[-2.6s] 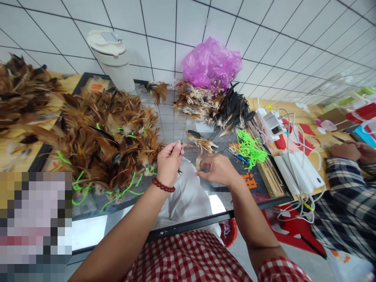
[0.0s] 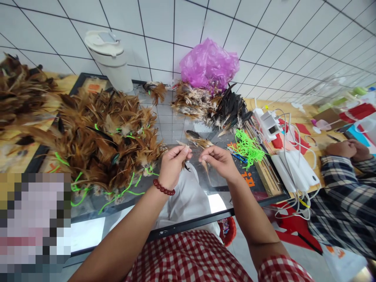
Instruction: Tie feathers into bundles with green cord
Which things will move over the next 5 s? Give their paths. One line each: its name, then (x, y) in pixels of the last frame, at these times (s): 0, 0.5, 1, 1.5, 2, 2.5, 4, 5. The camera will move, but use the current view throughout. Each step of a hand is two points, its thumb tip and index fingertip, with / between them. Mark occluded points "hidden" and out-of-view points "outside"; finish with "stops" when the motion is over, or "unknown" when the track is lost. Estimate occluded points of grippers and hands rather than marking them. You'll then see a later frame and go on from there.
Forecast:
small bundle of brown and dark feathers: (185, 157) (195, 165) (194, 165) (196, 166) (186, 159) (184, 160) (193, 163) (185, 161)
slender tan feather: (206, 168) (197, 163) hidden hidden hidden hidden hidden hidden
pale-tipped brown feather: (183, 143) (183, 143) (183, 143) (183, 143) (183, 144) (184, 158) hidden hidden
left hand: (192, 148)/(192, 152) (202, 155)/(202, 160) (202, 157)/(200, 165) (204, 158)/(203, 167) (190, 149)/(191, 152) (184, 145)/(185, 147) (199, 155)/(199, 162) (189, 147)/(189, 151)
right hand: (201, 158)/(201, 159) (201, 155)/(202, 154) (201, 156)/(195, 151) (202, 155)/(199, 158) (188, 145)/(187, 143) (189, 153)/(189, 157) (204, 148)/(204, 151) (216, 142)/(214, 141)

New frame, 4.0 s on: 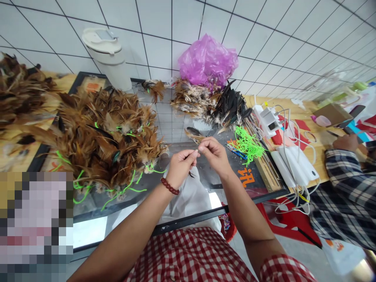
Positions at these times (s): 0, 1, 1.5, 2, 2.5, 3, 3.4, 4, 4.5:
small bundle of brown and dark feathers: (193, 160) (185, 158) (193, 158) (192, 158) (194, 157) (193, 157) (192, 160) (192, 162) (186, 160)
narrow brown feather: hidden (208, 137) (202, 150) (198, 147) (198, 149) (200, 149) (197, 154) (192, 162) hidden
left hand: (199, 152)/(198, 159) (189, 144)/(189, 148) (200, 153)/(201, 156) (196, 150)/(199, 154) (199, 151)/(202, 156) (198, 150)/(200, 154) (199, 151)/(200, 153) (201, 151)/(200, 157) (191, 145)/(191, 150)
right hand: (203, 145)/(203, 148) (216, 139)/(213, 138) (205, 150)/(200, 145) (205, 145)/(201, 144) (203, 147)/(200, 145) (206, 149)/(206, 150) (202, 151)/(201, 155) (201, 153)/(192, 149) (210, 149)/(212, 149)

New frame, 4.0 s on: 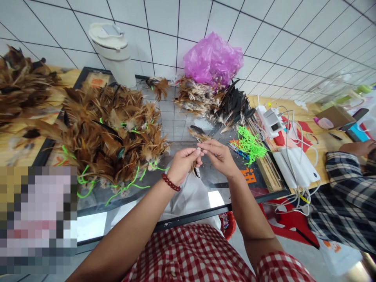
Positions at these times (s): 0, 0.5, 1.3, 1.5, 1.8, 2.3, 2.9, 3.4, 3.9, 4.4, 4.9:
small bundle of brown and dark feathers: (196, 161) (189, 158) (195, 156) (197, 155) (198, 156) (200, 157) (201, 158) (200, 157) (199, 157) (186, 151) (186, 153)
broad tan feather: hidden (206, 143) (201, 144) (202, 142) (203, 144) (204, 146) (206, 146) (205, 146) (204, 146) (201, 145) (197, 144)
left hand: (205, 150)/(204, 155) (195, 143)/(195, 149) (200, 151)/(203, 157) (201, 150)/(203, 153) (204, 152)/(206, 156) (206, 154)/(209, 159) (208, 155)/(209, 160) (207, 155)/(209, 160) (205, 154)/(207, 160) (189, 143)/(192, 144) (189, 141)/(191, 144)
right hand: (205, 151)/(196, 147) (213, 148)/(215, 148) (209, 147)/(206, 145) (211, 145)/(209, 141) (209, 148)/(207, 141) (210, 146)/(209, 147) (211, 143)/(211, 138) (211, 144)/(210, 139) (211, 144)/(210, 141) (212, 143)/(209, 139) (206, 148)/(204, 148)

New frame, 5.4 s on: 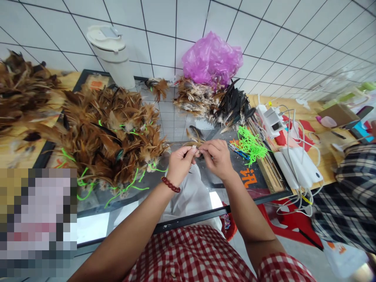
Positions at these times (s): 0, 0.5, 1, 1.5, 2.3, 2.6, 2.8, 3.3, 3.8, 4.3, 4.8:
small bundle of brown and dark feathers: (192, 155) (188, 154) (190, 154) (192, 155) (194, 156) (186, 154) (190, 153) (193, 154) (192, 155) (199, 159) (199, 160)
dark curved feather: (209, 153) (209, 153) (209, 153) (209, 153) (209, 153) (205, 160) (210, 161) (195, 157) (193, 156) hidden hidden
left hand: (197, 148)/(198, 154) (190, 145)/(194, 150) (192, 145)/(195, 147) (195, 147)/(196, 146) (199, 149)/(200, 157) (188, 143)/(192, 146) (193, 145)/(195, 147) (196, 148)/(197, 149) (194, 146)/(197, 152) (202, 151)/(202, 162) (204, 151)/(204, 160)
right hand: (203, 151)/(199, 151) (201, 151)/(198, 148) (202, 150)/(200, 153) (197, 153)/(197, 156) (201, 151)/(200, 148) (200, 163)/(199, 161) (200, 153)/(201, 155) (195, 151)/(196, 161) (199, 149)/(200, 152) (203, 148)/(201, 150) (203, 148)/(201, 153)

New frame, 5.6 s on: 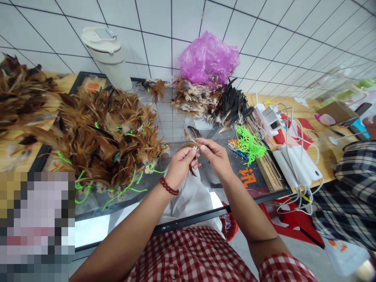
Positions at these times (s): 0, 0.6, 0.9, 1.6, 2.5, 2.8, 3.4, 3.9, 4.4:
small bundle of brown and dark feathers: (193, 161) (196, 160) (185, 158) (191, 159) (182, 155) (188, 157) (193, 159) (193, 160) (198, 162)
short black feather: hidden hidden (212, 161) (193, 160) (193, 162) (195, 158) (196, 158) hidden hidden
left hand: (199, 149)/(198, 156) (202, 152)/(200, 160) (189, 143)/(190, 151) (196, 147)/(195, 153) (185, 142)/(185, 148) (191, 144)/(193, 148) (198, 149)/(199, 156) (199, 149)/(200, 156) (206, 156)/(206, 159)
right hand: (201, 147)/(195, 140) (202, 148)/(200, 151) (217, 147)/(209, 147) (207, 152)/(200, 154) (200, 163)/(196, 156) (200, 159)/(199, 160) (202, 153)/(196, 150) (203, 148)/(198, 143) (201, 151)/(202, 153)

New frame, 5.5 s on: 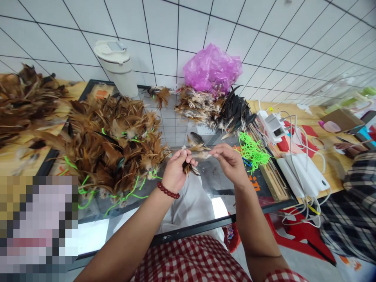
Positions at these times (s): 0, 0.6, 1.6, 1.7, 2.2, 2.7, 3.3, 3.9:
small bundle of brown and dark feathers: (187, 164) (198, 168) (198, 168) (192, 165) (186, 161) (195, 162) stops
grey-brown feather: (201, 155) (198, 168) hidden hidden hidden hidden hidden hidden
left hand: (190, 149)/(190, 154) (203, 160)/(204, 167) (204, 160)/(204, 167) (197, 155)/(198, 161) (189, 150)/(191, 155) (197, 157)/(199, 163) (198, 157)/(202, 162) (199, 157)/(202, 163)
right hand: (214, 154)/(209, 156) (206, 160)/(201, 154) (208, 154)/(205, 154) (209, 152)/(206, 150) (203, 151)/(201, 143) (204, 158)/(199, 157) (205, 154)/(202, 147) (204, 157)/(201, 153)

